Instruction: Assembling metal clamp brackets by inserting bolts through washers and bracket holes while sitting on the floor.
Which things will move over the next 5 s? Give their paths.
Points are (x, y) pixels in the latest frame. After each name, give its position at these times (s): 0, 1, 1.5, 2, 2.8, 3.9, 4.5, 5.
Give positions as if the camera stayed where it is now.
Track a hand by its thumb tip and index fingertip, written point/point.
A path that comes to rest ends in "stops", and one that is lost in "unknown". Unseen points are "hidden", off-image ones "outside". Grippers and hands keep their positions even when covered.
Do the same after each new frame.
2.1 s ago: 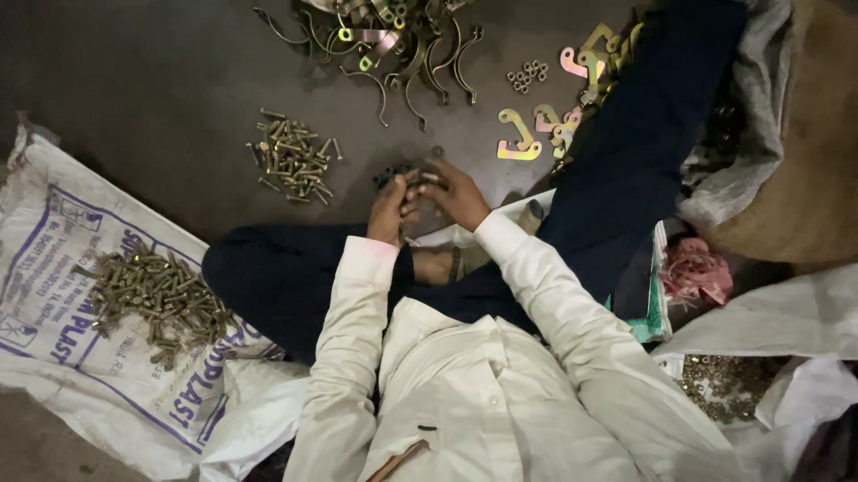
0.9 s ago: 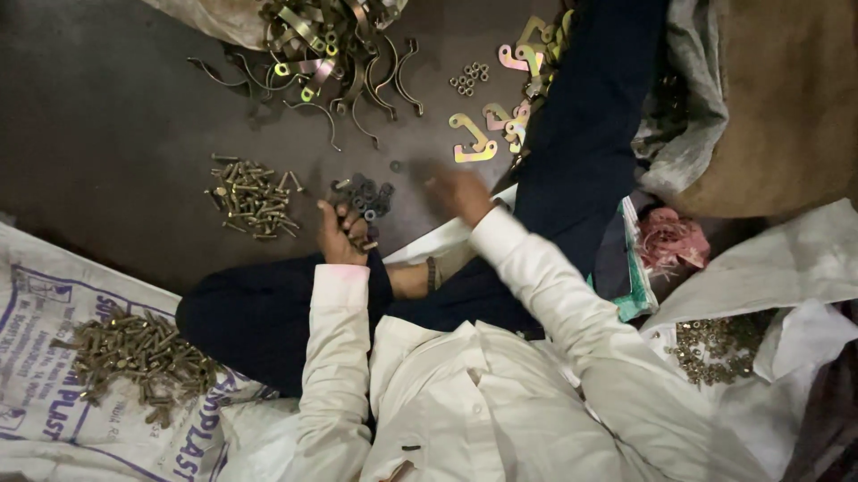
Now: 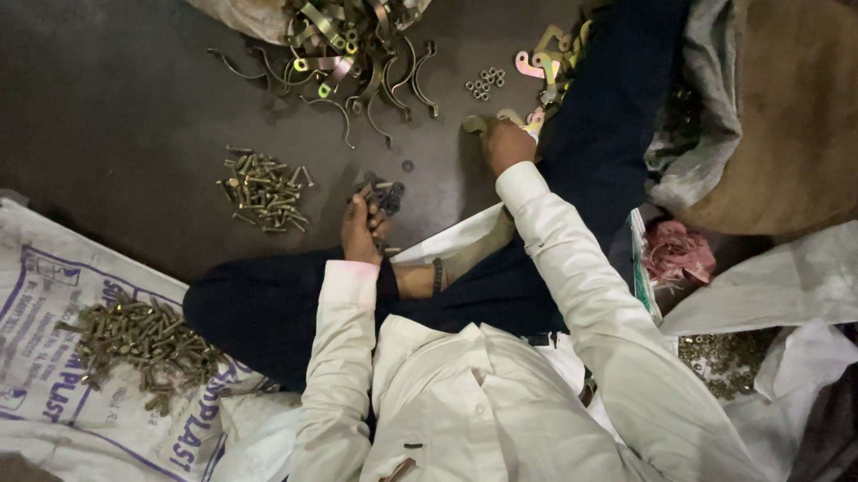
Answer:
flat gold hooked bracket: hidden (369, 210) (362, 204) (385, 210) (382, 228) (365, 217) stops
flat gold hooked bracket: (479, 126) (383, 210) (388, 251) (397, 243) (381, 232) (366, 221) stops
left hand: (355, 199)/(370, 187) (349, 202)/(367, 193) (342, 200)/(365, 197) (369, 200)/(392, 202) (372, 204)/(389, 208) (343, 200)/(366, 203) (340, 203)/(358, 200) (345, 201)/(360, 198)
right hand: (481, 135)/(498, 136) (384, 215)/(393, 213) (393, 256)/(395, 266) (413, 224)/(409, 228) (406, 202)/(400, 187) (377, 258)/(372, 245) (351, 139)/(354, 114) (360, 156)/(367, 123)

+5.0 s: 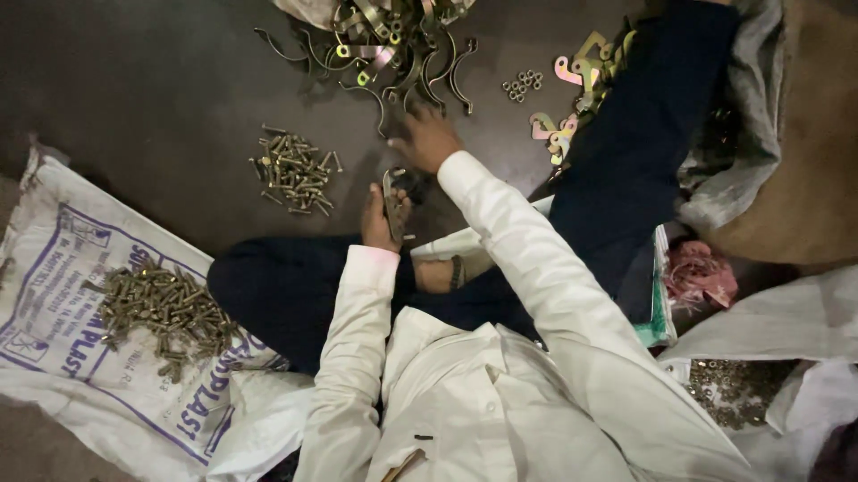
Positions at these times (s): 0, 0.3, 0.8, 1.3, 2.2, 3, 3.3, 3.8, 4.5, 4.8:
flat gold hooked bracket: (390, 206) (390, 208) (393, 212) (394, 211) (411, 222) hidden hidden hidden hidden hidden
flat gold hooked bracket: (391, 209) (392, 211) (394, 215) (396, 213) (412, 225) hidden hidden hidden hidden hidden
curved metal clamp strap: (406, 103) (417, 126) (425, 194) (413, 203) (425, 211) (410, 199) stops
small hex nut: hidden hidden hidden hidden hidden hidden (480, 175) (428, 194) stops
left hand: (372, 188)/(388, 186) (371, 187)/(387, 187) (378, 189)/(397, 185) (379, 185)/(399, 182) (401, 192)/(429, 190) (394, 194)/(408, 175) (425, 211)/(401, 177) (438, 210)/(404, 172) (442, 217)/(409, 177) (438, 218)/(408, 178)
right hand: (393, 145)/(403, 112) (412, 152)/(415, 139) (444, 206)/(432, 189) (420, 217)/(418, 197) (421, 242)/(419, 182) (498, 131)/(501, 117) (476, 171)/(477, 156) (429, 194)/(428, 182) (429, 211)/(435, 196) (425, 209)/(435, 186)

